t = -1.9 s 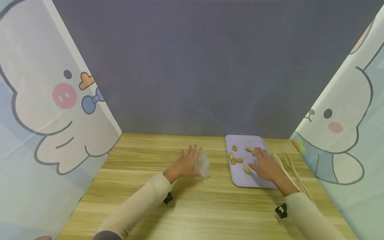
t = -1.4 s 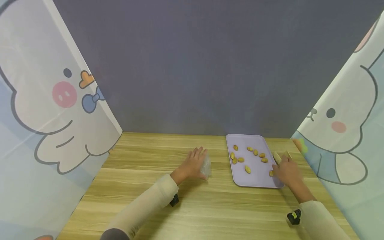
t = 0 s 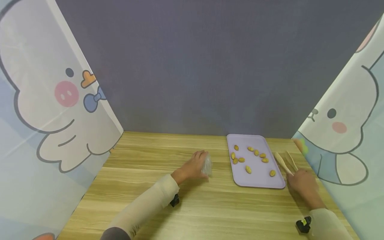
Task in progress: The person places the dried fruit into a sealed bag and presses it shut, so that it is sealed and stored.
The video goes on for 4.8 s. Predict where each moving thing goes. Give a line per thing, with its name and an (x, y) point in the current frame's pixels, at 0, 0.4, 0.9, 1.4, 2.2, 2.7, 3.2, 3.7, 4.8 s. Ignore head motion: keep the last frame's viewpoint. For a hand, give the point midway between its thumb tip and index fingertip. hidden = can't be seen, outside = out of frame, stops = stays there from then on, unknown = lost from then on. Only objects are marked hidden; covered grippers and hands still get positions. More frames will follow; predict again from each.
small clear plastic bag: (206, 165) (206, 164) (205, 160) (201, 158) (196, 158) (197, 158) (198, 158) (199, 158) (203, 159)
cream plastic tongs: (297, 177) (295, 170) (285, 168) (279, 174) (277, 179) (275, 178) (276, 178) (274, 175) (251, 161)
left hand: (208, 168) (207, 165) (206, 161) (202, 161) (196, 161) (197, 161) (198, 161) (199, 161) (203, 162)
right hand: (300, 180) (296, 167) (284, 168) (275, 175) (273, 179) (271, 181) (271, 182) (270, 177) (245, 163)

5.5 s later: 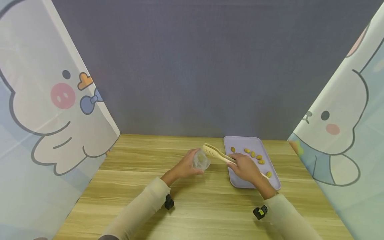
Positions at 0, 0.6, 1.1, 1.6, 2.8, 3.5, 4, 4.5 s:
cream plastic tongs: (233, 161) (231, 160) (242, 161) (258, 164) (288, 177) (293, 184) stops
right hand: (228, 164) (227, 164) (236, 163) (254, 165) (284, 177) (289, 185) (288, 188) (286, 184)

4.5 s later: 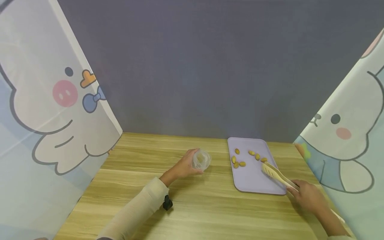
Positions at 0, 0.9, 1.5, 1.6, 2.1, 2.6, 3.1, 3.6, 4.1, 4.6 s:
cream plastic tongs: (297, 189) (284, 181) (273, 176) (272, 175) (257, 170) (242, 168) (234, 168) (232, 169) (240, 165) (254, 168)
right hand: (293, 189) (280, 181) (269, 177) (267, 176) (251, 172) (237, 170) (229, 170) (228, 171) (235, 166) (251, 168)

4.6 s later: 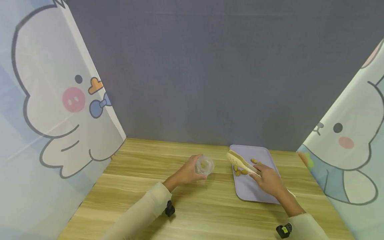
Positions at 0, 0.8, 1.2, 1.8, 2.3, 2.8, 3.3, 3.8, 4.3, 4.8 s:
cream plastic tongs: (257, 173) (272, 182) (272, 183) (272, 184) (273, 184) (274, 184) (271, 181) (262, 177) (254, 174) (245, 172)
right hand: (254, 173) (268, 182) (268, 184) (269, 184) (270, 186) (271, 185) (268, 182) (258, 178) (249, 175) (239, 174)

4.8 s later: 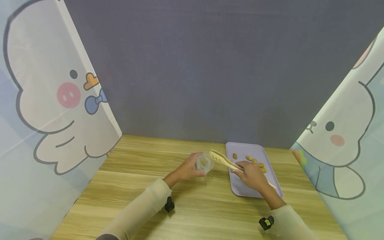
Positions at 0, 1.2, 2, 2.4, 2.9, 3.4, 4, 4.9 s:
cream plastic tongs: (241, 169) (243, 169) (260, 180) (260, 181) (260, 182) (260, 183) (260, 179) (249, 172)
right hand: (235, 171) (238, 171) (256, 181) (257, 182) (257, 185) (258, 186) (257, 180) (245, 174)

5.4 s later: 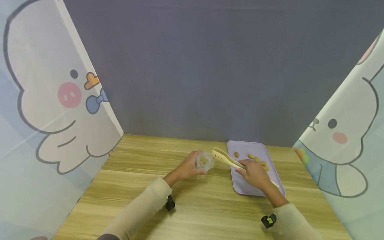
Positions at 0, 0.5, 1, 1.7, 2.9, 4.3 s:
cream plastic tongs: (242, 167) (237, 167) (236, 166) (245, 166) (260, 172) (261, 174)
right hand: (238, 169) (233, 170) (232, 170) (240, 168) (256, 173) (257, 177)

